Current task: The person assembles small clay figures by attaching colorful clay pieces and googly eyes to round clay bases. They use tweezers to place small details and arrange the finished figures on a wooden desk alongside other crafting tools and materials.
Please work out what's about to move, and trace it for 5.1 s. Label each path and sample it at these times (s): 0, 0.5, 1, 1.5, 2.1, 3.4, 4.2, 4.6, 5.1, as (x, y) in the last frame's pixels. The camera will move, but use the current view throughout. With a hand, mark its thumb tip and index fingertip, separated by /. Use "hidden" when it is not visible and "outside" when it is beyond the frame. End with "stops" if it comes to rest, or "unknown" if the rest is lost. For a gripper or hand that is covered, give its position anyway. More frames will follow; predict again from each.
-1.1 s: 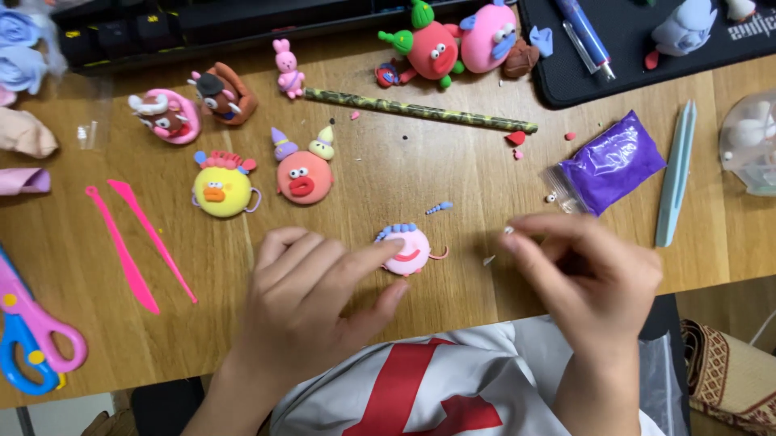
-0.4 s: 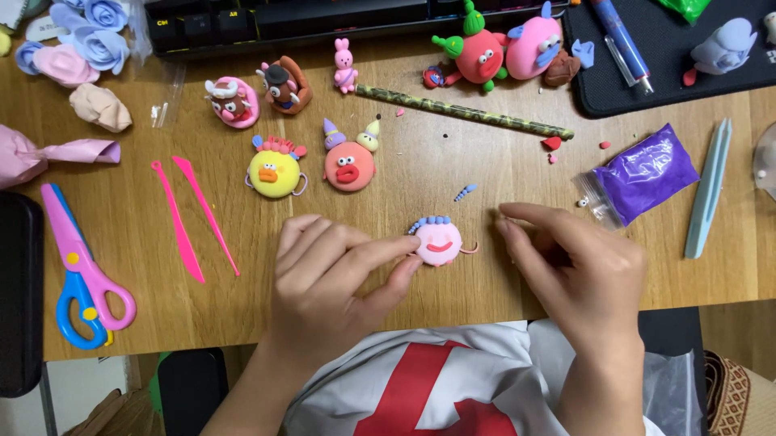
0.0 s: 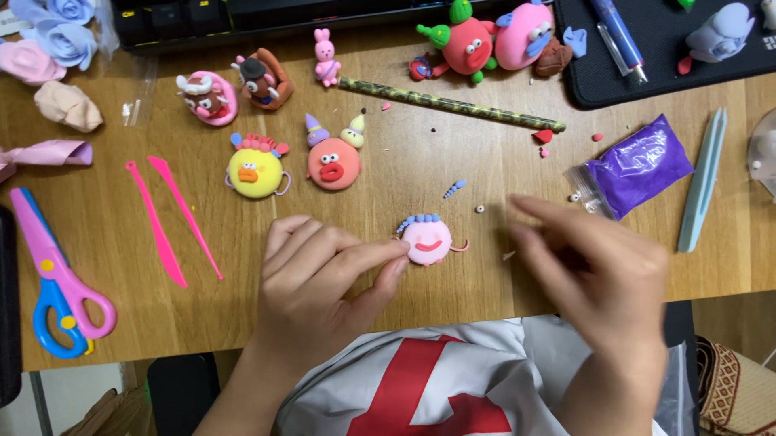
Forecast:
small googly eye: (575, 196) (577, 198) (495, 209) stops
left hand: (402, 251)/(400, 250) (408, 252)/(409, 251) (409, 254)/(409, 253) (409, 255)/(409, 253) (408, 259)/(411, 259) (356, 238)/(349, 247) (345, 242)/(353, 231) (340, 236)/(356, 231) (431, 254)/(431, 211)
right hand: (522, 227)/(521, 204) (584, 211)/(578, 191) (498, 216)/(509, 213) (491, 222)/(501, 207) (514, 260)/(515, 250) (569, 194)/(544, 196) (574, 198)/(556, 220) (554, 203)/(556, 207) (552, 208)/(568, 209)

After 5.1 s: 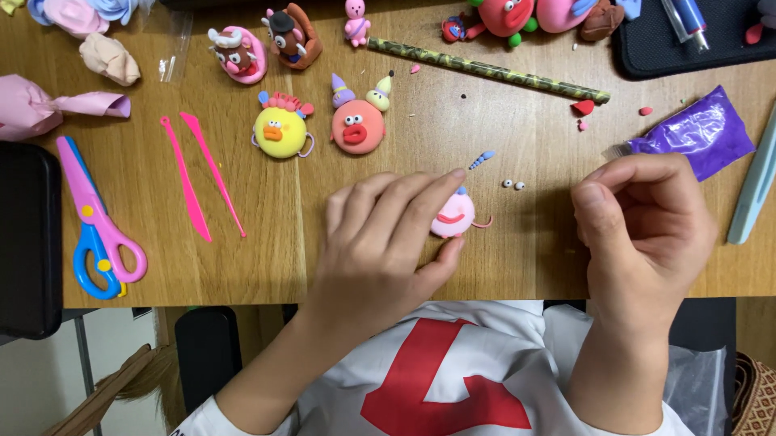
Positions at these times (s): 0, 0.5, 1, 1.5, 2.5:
pink round clay face with blue hair: (451, 212) (471, 203) (452, 211) (438, 223) (434, 227)
left hand: (452, 223)/(455, 175) (460, 207)/(462, 201) (457, 217)/(446, 181) (435, 226)/(440, 188) (449, 35)/(444, 35)
right hand: (587, 182)/(605, 185) (619, 178)/(592, 209) (575, 191)/(594, 188) (555, 202)/(544, 219) (487, 40)/(518, 53)

